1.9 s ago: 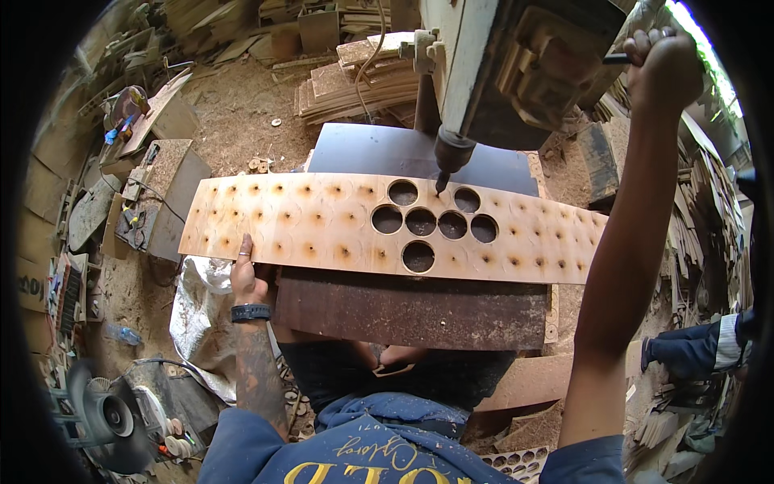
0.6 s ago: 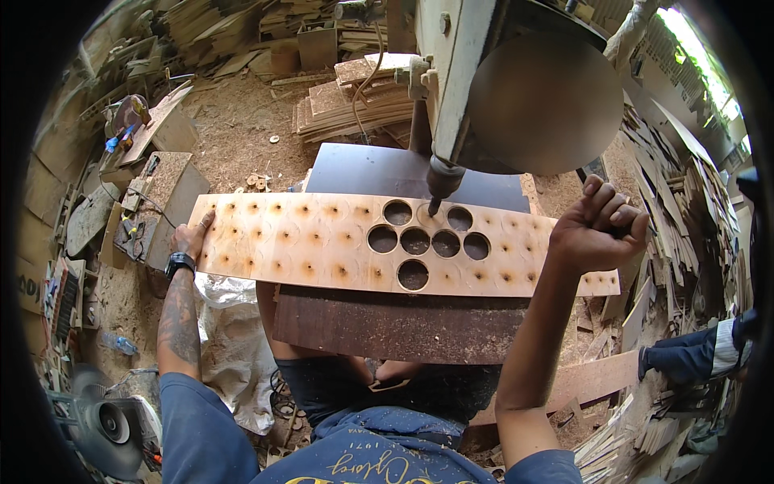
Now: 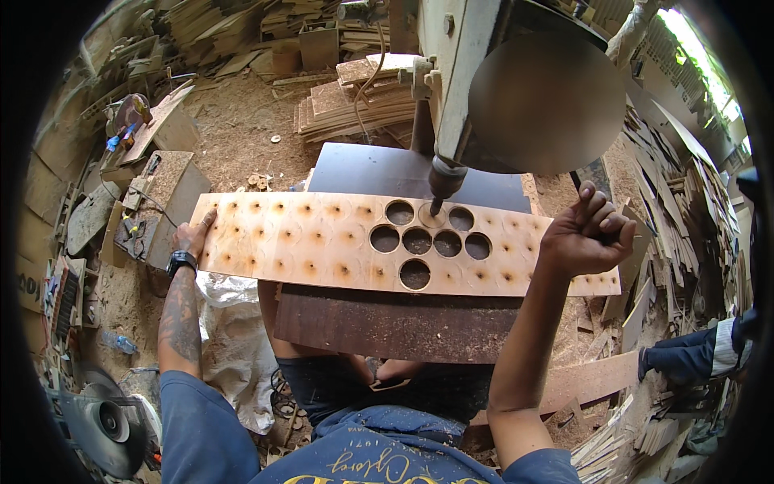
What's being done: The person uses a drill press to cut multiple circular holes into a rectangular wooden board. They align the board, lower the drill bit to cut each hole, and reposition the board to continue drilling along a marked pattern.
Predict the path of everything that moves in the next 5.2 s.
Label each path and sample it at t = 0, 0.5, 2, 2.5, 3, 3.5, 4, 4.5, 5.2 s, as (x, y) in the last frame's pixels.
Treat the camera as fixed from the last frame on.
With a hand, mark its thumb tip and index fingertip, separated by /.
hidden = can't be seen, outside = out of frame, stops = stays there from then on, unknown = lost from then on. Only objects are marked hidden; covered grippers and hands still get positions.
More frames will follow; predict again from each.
drill press feed lever: (577, 183) (575, 184) (594, 141) (584, 161) (598, 106) (589, 164) (576, 162) (591, 145) (612, 103)
left hand: (216, 211)/(194, 232) (214, 211)/(194, 232) (214, 217)/(193, 236) (215, 222)/(192, 243) (212, 224)/(190, 247) (212, 223)/(189, 245) (209, 227)/(186, 251) (208, 231)/(184, 256) (207, 226)/(190, 250)
right hand: (634, 221)/(605, 236) (633, 227)/(600, 238) (674, 162)/(650, 190) (657, 206)/(624, 217) (681, 90)/(664, 121) (659, 198)/(626, 214) (645, 215)/(612, 223) (673, 174)/(640, 186) (671, 84)/(665, 112)

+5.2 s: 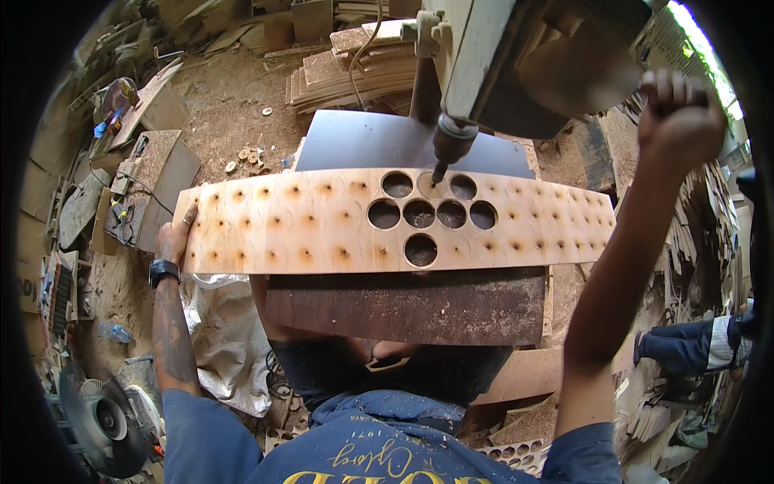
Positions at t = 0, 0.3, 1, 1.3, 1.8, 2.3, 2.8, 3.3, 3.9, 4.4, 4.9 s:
long plywood board with holes: (402, 218) (356, 214) (382, 165) (382, 167) (380, 167) (380, 168) (380, 166) (381, 167) (380, 167) (378, 170) (386, 178)
drill press feed lever: (639, 87) (639, 82) (640, 72) (640, 67) (617, 154) (597, 160) (588, 156) (594, 137) (624, 63) (633, 99) outside
left hand: (194, 207)/(178, 234) (174, 205)/(157, 233) (200, 157)/(177, 181) (202, 161)/(177, 185) (200, 161)/(176, 186) (199, 161)/(175, 188) (199, 163)/(177, 186) (201, 164)/(180, 188) (198, 167)/(178, 191) (197, 166)/(176, 191) (193, 167)/(173, 183)

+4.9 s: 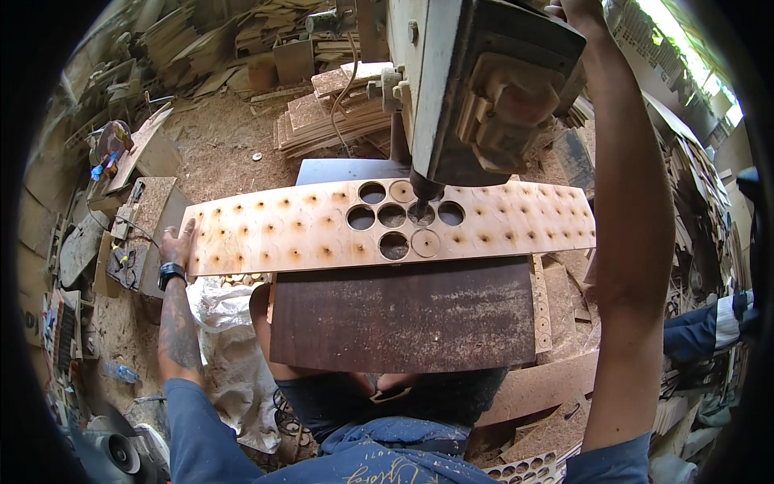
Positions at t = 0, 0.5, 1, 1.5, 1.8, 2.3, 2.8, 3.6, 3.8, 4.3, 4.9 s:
long plywood board with holes: (376, 221) (372, 221) (227, 247) (350, 239) (365, 224) (371, 204) stops
drill press feed lever: (556, 7) hidden hidden hidden hidden hidden (581, 141) (561, 188) (560, 186) (554, 188) (551, 189)
left hand: (192, 220)/(173, 234) (231, 254)/(244, 251) (132, 261)/(141, 263) (203, 260)/(219, 253) (212, 242)/(228, 236) (222, 218)/(238, 221) (225, 224)/(241, 238) stops
right hand: outside outside outside outside outside/(587, 3) outside/(603, 10) (670, 142)/(650, 175) (623, 227)/(597, 247) (619, 227)/(593, 247) (610, 230)/(585, 249) (607, 234)/(579, 249)

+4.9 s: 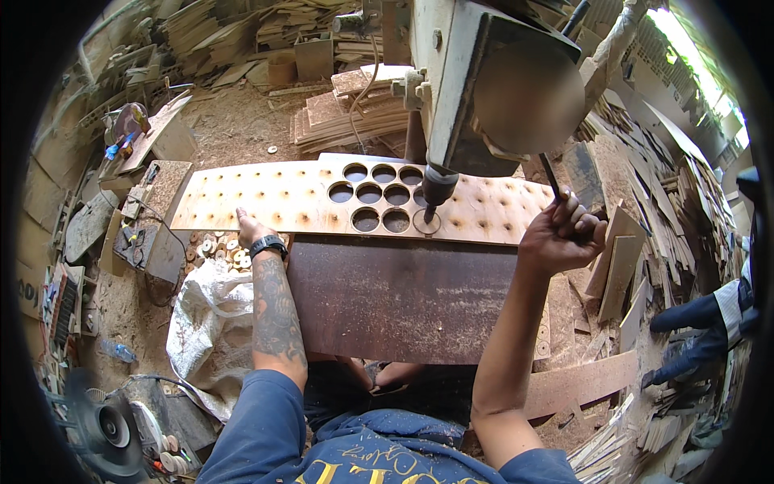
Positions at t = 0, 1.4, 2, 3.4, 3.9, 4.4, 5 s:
long plywood board with holes: (382, 197) (379, 200) (247, 219) (351, 225) stops
drill press feed lever: (551, 178) (575, 28) (572, 20) (560, 164) (554, 170) (552, 181) (548, 177)
left hand: (239, 206)/(253, 219) (251, 208)/(260, 211) (161, 226)/(161, 240) (227, 232)/(237, 239) (226, 231)/(238, 236) (227, 231)/(242, 241) (228, 229)/(243, 240)
right hand: (606, 222)/(579, 235) outside/(583, 8) outside/(572, 3) (621, 206)/(598, 227) (614, 218)/(584, 236) (607, 219)/(577, 237) (600, 220)/(573, 235)

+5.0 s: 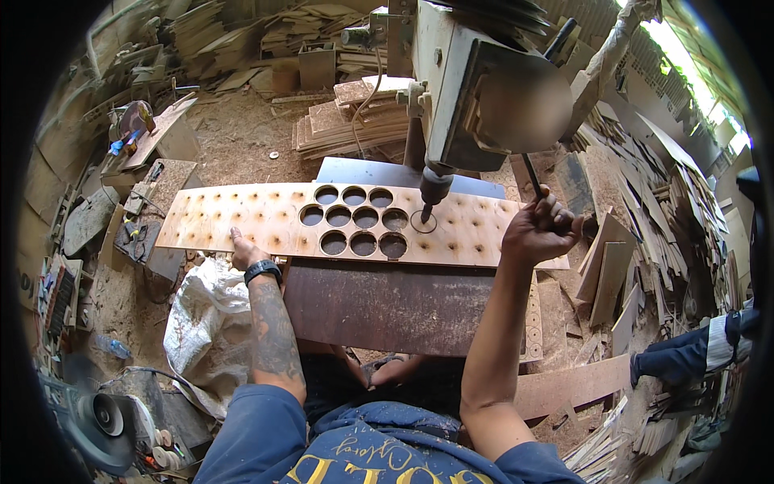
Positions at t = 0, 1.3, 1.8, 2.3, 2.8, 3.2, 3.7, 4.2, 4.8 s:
long plywood board with holes: (352, 221) (318, 236) (248, 252) (362, 245) stops
drill press feed lever: (533, 178) (559, 43) (563, 41) (562, 47) (571, 74) (562, 86) (550, 139) (541, 152) (537, 160)
left hand: (233, 225)/(247, 237) (201, 236)/(210, 240) (162, 254)/(167, 262) (241, 253)/(250, 249) (245, 266)/(254, 262) (244, 264)/(252, 260) (226, 250)/(243, 247) (228, 251)/(240, 257) (229, 253)/(241, 257)
right hand: (583, 216)/(557, 230) (564, 17)/(568, 28) (566, 13)/(566, 25) (571, 18)/(574, 32) (598, 35)/(593, 51) (602, 38)/(598, 57) (628, 149)/(604, 175) (609, 188)/(585, 207) (598, 205)/(570, 222)

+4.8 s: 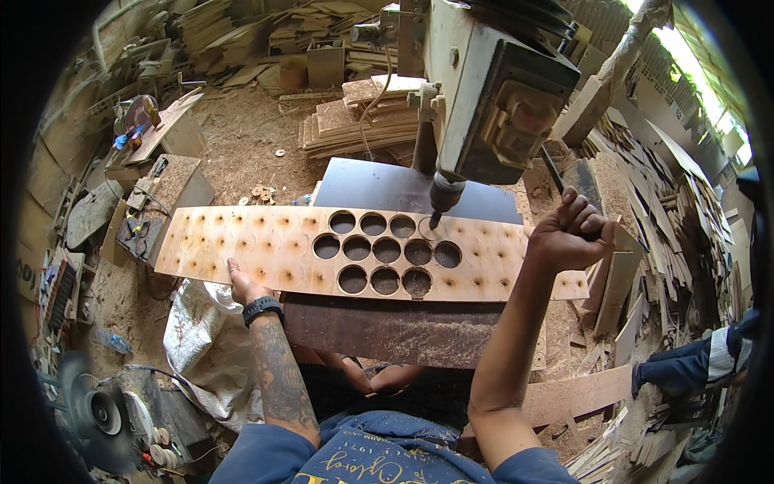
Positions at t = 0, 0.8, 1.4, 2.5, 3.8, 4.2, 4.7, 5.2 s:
long plywood board with holes: (371, 252) (371, 252) (372, 252) (295, 251) (438, 245) (500, 258) (506, 260) (513, 262)
drill press feed lever: (553, 171) (548, 178) (550, 176) (576, 44) (579, 41) (581, 47) (586, 52) (579, 135)
left hand: (230, 254)/(242, 259) (231, 256)/(243, 261) (230, 256)/(243, 259) (187, 255)/(196, 254) (230, 235)/(217, 238) (302, 241)/(291, 231) (346, 248)/(324, 232) (350, 254)/(338, 232)
right hand: (613, 221)/(585, 237) (605, 232)/(573, 243) (610, 225)/(579, 240) (576, 14)/(572, 28) (578, 10)/(575, 31) (584, 12)/(578, 30) (589, 17)/(585, 38) (643, 114)/(634, 148)

